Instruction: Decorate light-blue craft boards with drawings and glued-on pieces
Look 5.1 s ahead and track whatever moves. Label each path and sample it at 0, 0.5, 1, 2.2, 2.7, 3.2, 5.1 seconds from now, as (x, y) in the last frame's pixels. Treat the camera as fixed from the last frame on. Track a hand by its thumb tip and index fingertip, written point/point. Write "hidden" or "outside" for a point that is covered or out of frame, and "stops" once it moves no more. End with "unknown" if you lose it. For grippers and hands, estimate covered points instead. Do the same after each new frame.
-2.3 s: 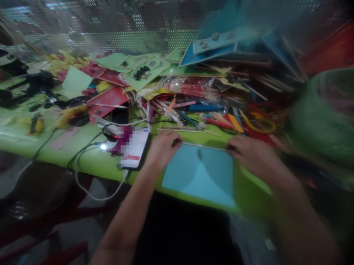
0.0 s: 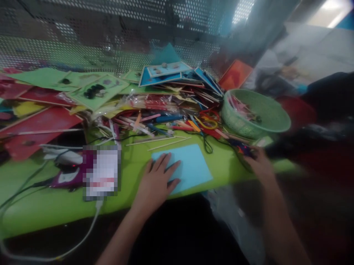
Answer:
dark blue hot glue gun: hidden hidden (219, 147) (178, 150) (178, 150) (175, 152) (183, 113)
left hand: (177, 177)/(179, 162) (176, 178)/(179, 164) (171, 183)/(171, 168) (173, 184)/(171, 169) (172, 184)/(171, 168) (172, 183)/(171, 168) (188, 129)/(186, 128)

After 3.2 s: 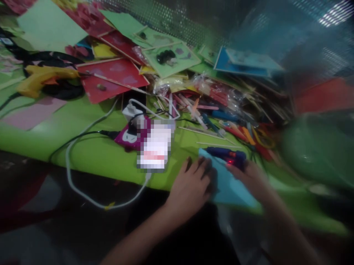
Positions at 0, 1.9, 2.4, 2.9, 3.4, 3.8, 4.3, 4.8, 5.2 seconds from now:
dark blue hot glue gun: (228, 156) (271, 122) (265, 113) (263, 113) (262, 115) (263, 121) (266, 124) stops
long translucent glue stick: hidden (318, 121) outside (325, 171) (326, 176) (326, 177) (332, 179) stops
left hand: (214, 187)/(215, 170) (271, 143)/(262, 139) (274, 120)/(256, 124) (270, 124)/(249, 130) (272, 128)/(248, 133) (270, 135)/(248, 136) (274, 139)/(249, 139) (275, 140)/(250, 140) (276, 141)/(250, 141)
right hand: (224, 164)/(224, 165) (313, 130)/(308, 134) outside/(348, 112) (289, 143)/(277, 135) (284, 145)/(273, 137) (283, 147)/(274, 142) (287, 145)/(272, 150) (287, 147)/(274, 146) (286, 146)/(277, 145)

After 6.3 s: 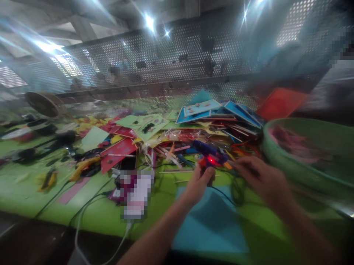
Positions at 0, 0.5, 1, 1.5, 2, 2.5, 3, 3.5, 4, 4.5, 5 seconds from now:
dark blue hot glue gun: (211, 155) (208, 154) (231, 166) (227, 187) (202, 190) (200, 188) (200, 188) (200, 188) (204, 188) (207, 189) (203, 190)
long translucent glue stick: (293, 190) (255, 182) (250, 187) (244, 193) (239, 198) (231, 191) (229, 189) (230, 189) (237, 190) (243, 193) (240, 195)
left hand: (214, 166)/(211, 169) (209, 164)/(212, 168) (231, 188)/(231, 163) (193, 233)/(195, 211) (190, 230)/(191, 211) stops
right hand: (236, 167)/(235, 164) (223, 187)/(221, 184) (226, 175)/(218, 167) (220, 196)/(221, 195) (193, 199)/(204, 205) (192, 196)/(204, 204) (192, 196)/(204, 204) (192, 197)/(206, 206) (197, 197)/(213, 209) (202, 199)/(220, 213) (197, 198)/(216, 213)

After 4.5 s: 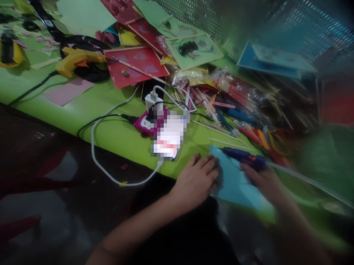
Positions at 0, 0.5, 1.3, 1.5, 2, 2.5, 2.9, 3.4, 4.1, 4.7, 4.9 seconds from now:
dark blue hot glue gun: (246, 158) (242, 157) (244, 158) (252, 160) (250, 161) (255, 161) stops
long translucent glue stick: (311, 182) (310, 183) (314, 186) (319, 188) (320, 190) (325, 192) (327, 192) (325, 192) (326, 194) stops
right hand: (239, 164)/(248, 180) (236, 162)/(245, 178) (238, 164)/(247, 180) (244, 166)/(254, 184) (243, 167)/(251, 182) (246, 166)/(245, 176) (246, 167)/(252, 181) (246, 168)/(256, 185) stops

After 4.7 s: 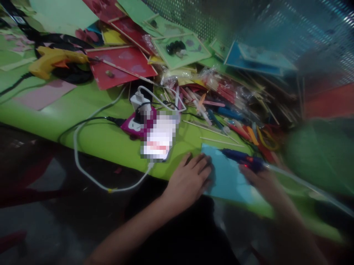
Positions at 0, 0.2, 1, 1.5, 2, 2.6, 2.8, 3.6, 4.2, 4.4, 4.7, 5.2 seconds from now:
dark blue hot glue gun: (245, 160) (244, 159) (250, 161) (251, 162) (251, 162) (250, 161) (249, 161) (276, 166) (275, 175) (273, 175) (271, 176) (269, 178)
long translucent glue stick: (310, 185) (310, 185) (316, 189) (318, 190) (319, 192) (316, 189) (316, 189) (344, 214) outside outside outside (344, 240)
left hand: (212, 181)/(213, 168) (212, 181)/(212, 168) (212, 181)/(212, 167) (211, 180)/(212, 167) (211, 180)/(212, 167) (212, 179)/(212, 166) (212, 180)/(212, 167) (273, 199)/(263, 179) (287, 202)/(275, 195) (285, 202)/(272, 197) (284, 203)/(271, 197) (280, 203)/(278, 193)
right hand: (237, 165)/(247, 180) (237, 164)/(246, 179) (242, 166)/(246, 178) (243, 167)/(252, 182) (244, 167)/(244, 176) (242, 167)/(252, 181) (242, 167)/(251, 182) (281, 172)/(252, 167) (332, 209)/(326, 206) (328, 204)/(318, 206) (323, 201)/(312, 203) (268, 185)/(252, 181)

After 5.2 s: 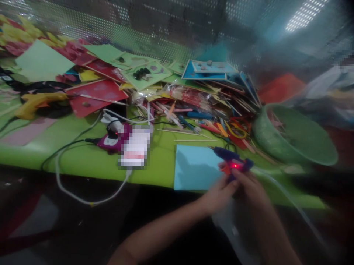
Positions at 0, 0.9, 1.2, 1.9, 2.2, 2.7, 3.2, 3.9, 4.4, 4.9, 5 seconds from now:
dark blue hot glue gun: (234, 162) (219, 151) (216, 151) (220, 152) (219, 152) (215, 152) (226, 152) (223, 152) (225, 152) stops
long translucent glue stick: (290, 197) (270, 163) (264, 158) (266, 160) (269, 162) (266, 163) (273, 164) (271, 164) (273, 165) stops
left hand: (242, 180)/(245, 174) (188, 179)/(191, 168) (188, 181)/(191, 169) (188, 180)/(191, 168) (188, 180)/(191, 169) (188, 175)/(191, 165) (188, 175)/(191, 165) unknown
right hand: (232, 168)/(224, 169) (216, 156)/(223, 172) (213, 157)/(222, 170) (215, 157)/(222, 169) (214, 158)/(215, 163) (211, 158)/(216, 168) (220, 158)/(222, 166) (218, 157)/(224, 170) (219, 158)/(227, 172) stops

